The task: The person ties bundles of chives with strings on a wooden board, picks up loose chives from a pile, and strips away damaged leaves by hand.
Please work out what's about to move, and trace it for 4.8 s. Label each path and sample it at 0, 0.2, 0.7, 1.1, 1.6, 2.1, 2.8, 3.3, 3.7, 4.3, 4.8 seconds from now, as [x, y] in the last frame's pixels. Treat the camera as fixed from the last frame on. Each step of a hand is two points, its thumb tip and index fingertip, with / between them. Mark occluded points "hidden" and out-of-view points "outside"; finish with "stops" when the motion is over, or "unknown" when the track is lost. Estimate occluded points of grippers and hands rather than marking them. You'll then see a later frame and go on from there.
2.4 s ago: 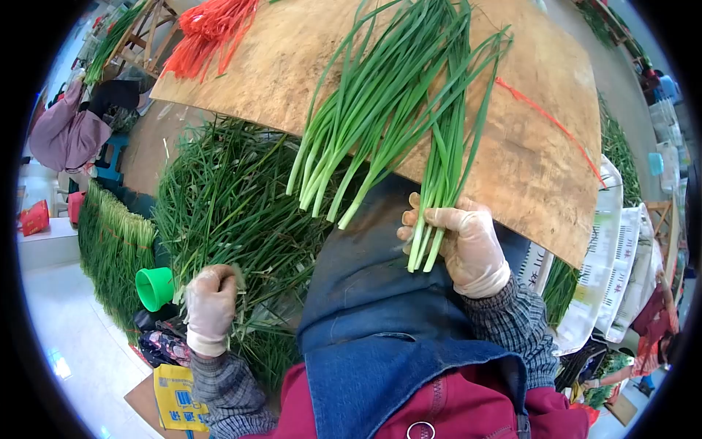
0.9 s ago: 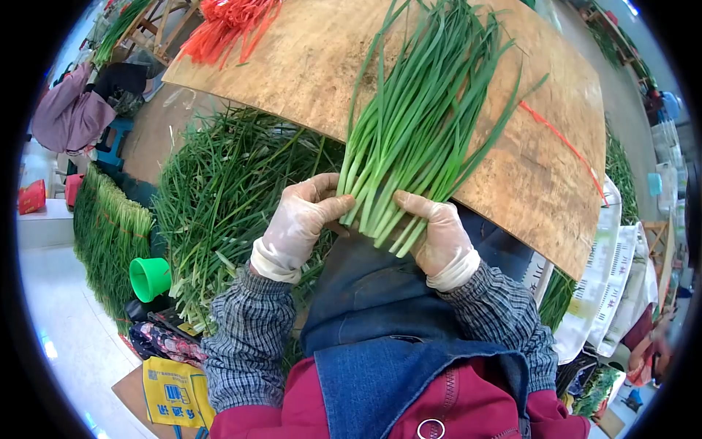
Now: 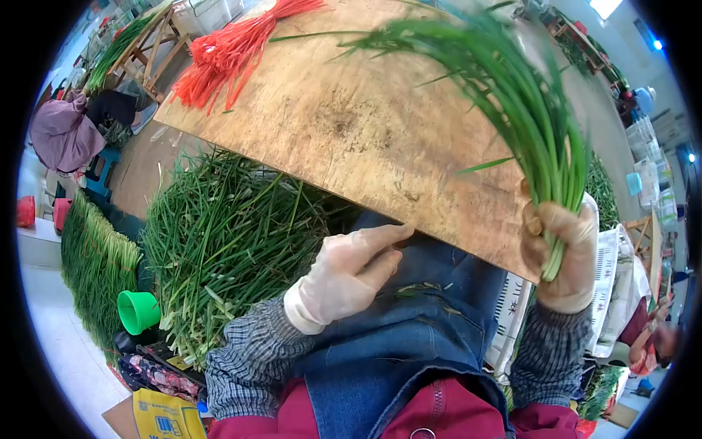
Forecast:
bunch of cleaned chives: [521, 104] [528, 108] [308, 291] [435, 66] [351, 167] [350, 191] [521, 46] [490, 33] [585, 104] [622, 220] [569, 158]
left hand: [395, 262]/[414, 233] [414, 283]/[426, 262] [399, 350]/[404, 318] [365, 291]/[378, 263] [363, 206]/[360, 196] [353, 264]/[354, 244] [517, 137]/[508, 87] [475, 133]/[474, 113] [577, 137]/[554, 116] [523, 152]/[524, 144] [516, 151]/[513, 145]
right hand: [535, 207]/[528, 193] [522, 205]/[517, 191] [419, 366]/[404, 314] [434, 177]/[427, 180] [324, 284]/[324, 281] [349, 267]/[335, 263] outside [471, 51]/[485, 19] [595, 59]/[581, 55] [633, 184]/[626, 183] [565, 124]/[566, 127]

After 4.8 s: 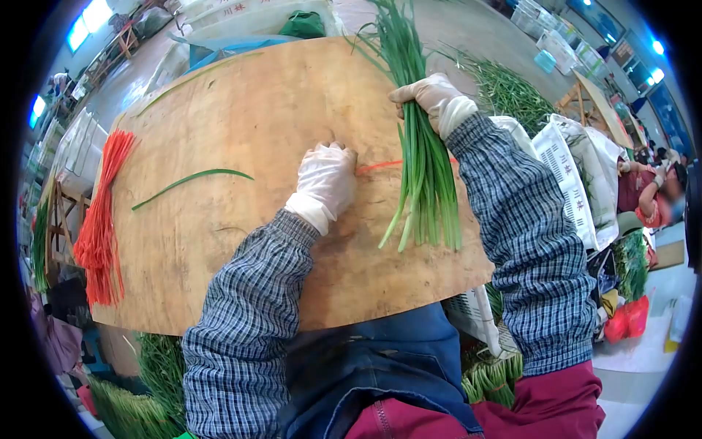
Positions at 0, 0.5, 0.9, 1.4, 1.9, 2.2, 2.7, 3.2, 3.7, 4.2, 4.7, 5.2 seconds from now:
bunch of cleaned chives: [419, 132] [399, 135] [396, 139] [394, 139] [383, 140] stops
thick bunch of untrimmed chives: hidden hidden hidden hidden hidden hidden hidden [530, 272] [496, 263] [491, 265] [492, 265] [522, 261]
left hand: [351, 170]/[344, 167] [342, 170]/[344, 160] [346, 166]/[343, 158] [343, 168]/[345, 159] [333, 162]/[331, 155] [354, 181]/[342, 177] [356, 203]/[355, 197] [475, 329]/[478, 322] [471, 315]/[475, 309] stops
right hand: [391, 93]/[397, 94] [367, 106]/[375, 105] [367, 108]/[375, 107] [364, 109]/[370, 105] [390, 99]/[400, 105] [422, 115]/[427, 119] [509, 133]/[500, 130] [555, 299]/[554, 296] [499, 314]/[514, 298] [495, 312]/[506, 305] [494, 314]/[505, 308] [518, 302]/[517, 302]

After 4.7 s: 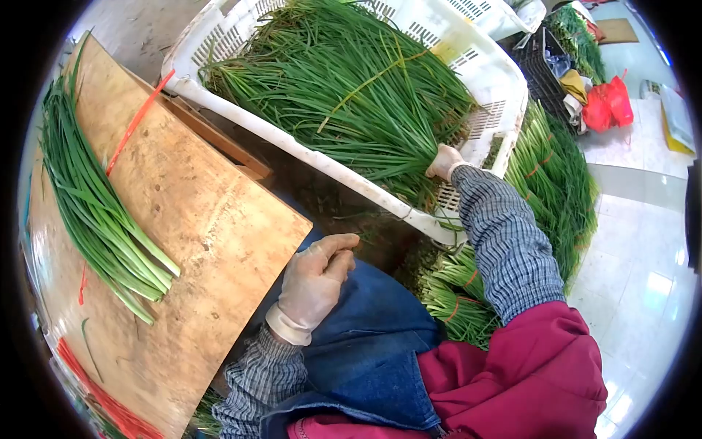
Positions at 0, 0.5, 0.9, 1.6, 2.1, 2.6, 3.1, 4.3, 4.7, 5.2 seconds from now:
thick bunch of untrimmed chives: [371, 130] [390, 119] [374, 140] hidden hidden outside [184, 437] [184, 425] [183, 425] [171, 411]
left hand: [345, 256]/[355, 241] [347, 257]/[355, 244] [348, 258]/[355, 247] [540, 343]/[547, 295] unknown
right hand: [428, 175]/[439, 157] [441, 159]/[443, 157] [430, 189]/[430, 182] [523, 356]/[533, 305] unknown

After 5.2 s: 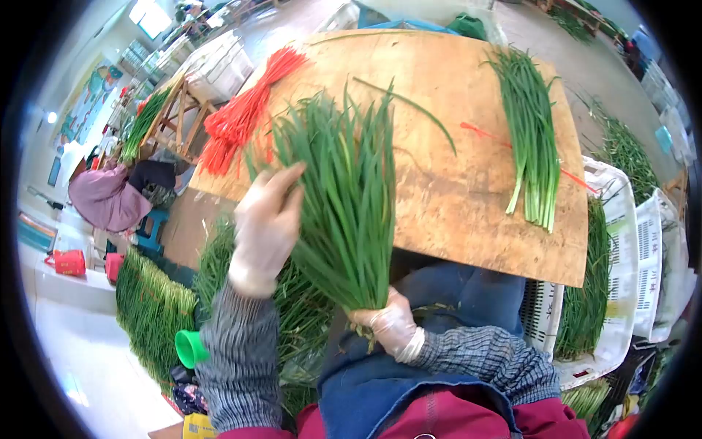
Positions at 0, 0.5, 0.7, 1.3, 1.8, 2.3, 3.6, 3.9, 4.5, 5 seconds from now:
thick bunch of untrimmed chives: [346, 209] [348, 205] [340, 207] [326, 209] [366, 72] [285, 183] [320, 218] stops
left hand: [295, 189]/[297, 169] [326, 69]/[323, 60] [141, 183]/[141, 169] [322, 321]/[334, 272] [357, 192]/[345, 192] [258, 233]/[276, 223] [273, 303]/[284, 308] [186, 324]/[194, 326] [275, 358]/[274, 352] [289, 241]/[320, 249]
right hand: [349, 313]/[357, 294] [350, 309]/[361, 295] [350, 310]/[358, 292] [333, 313]/[328, 285] [399, 132]/[364, 132] [329, 252]/[310, 245] [338, 278]/[326, 276] [342, 278]/[330, 274] [333, 283]/[323, 274] [334, 290]/[325, 285]

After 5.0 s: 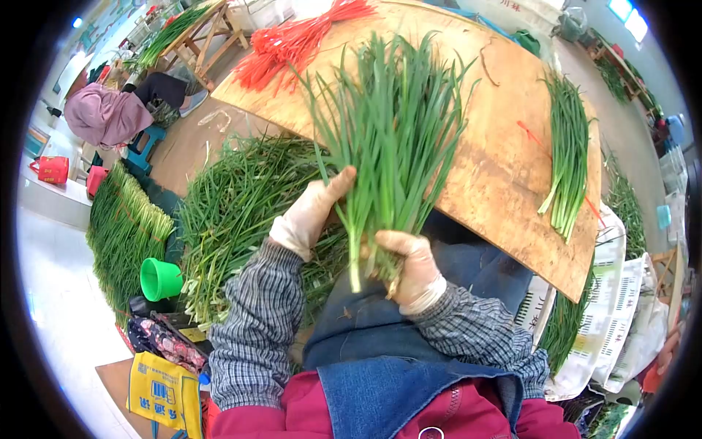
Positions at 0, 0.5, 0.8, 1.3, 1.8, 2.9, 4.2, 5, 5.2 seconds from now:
thick bunch of untrimmed chives: [386, 154] [377, 174] [374, 179] outside outside outside [427, 1] [444, 15] [445, 20]
left hand: [349, 167]/[368, 190] [375, 197]/[379, 186] [371, 211]/[374, 185] outside outside [312, 103]/[315, 95] [385, 138]/[382, 116] [421, 151]/[394, 124] [437, 134]/[419, 125]
right hand: [382, 236]/[366, 229] [327, 282]/[318, 268] [394, 181]/[378, 178] outside outside outside outside outside outside

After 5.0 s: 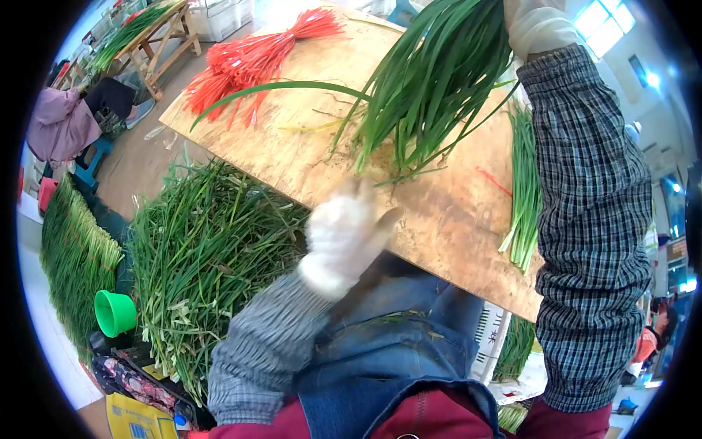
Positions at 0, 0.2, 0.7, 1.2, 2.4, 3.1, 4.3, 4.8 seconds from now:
thick bunch of untrimmed chives: [444, 66] [442, 70] [456, 71] [468, 78] [511, 87] [354, 173] [422, 209] [424, 223]
left hand: [396, 211]/[368, 181] [405, 180]/[387, 171] [421, 193]/[391, 178] [332, 241]/[330, 238] [356, 238]/[361, 237] [228, 287]/[220, 256] [318, 259]/[318, 218] [275, 284]/[274, 280]
right hand: outside outside outside outside outside/[592, 5] outside [518, 135]/[511, 125] [525, 154]/[519, 141]

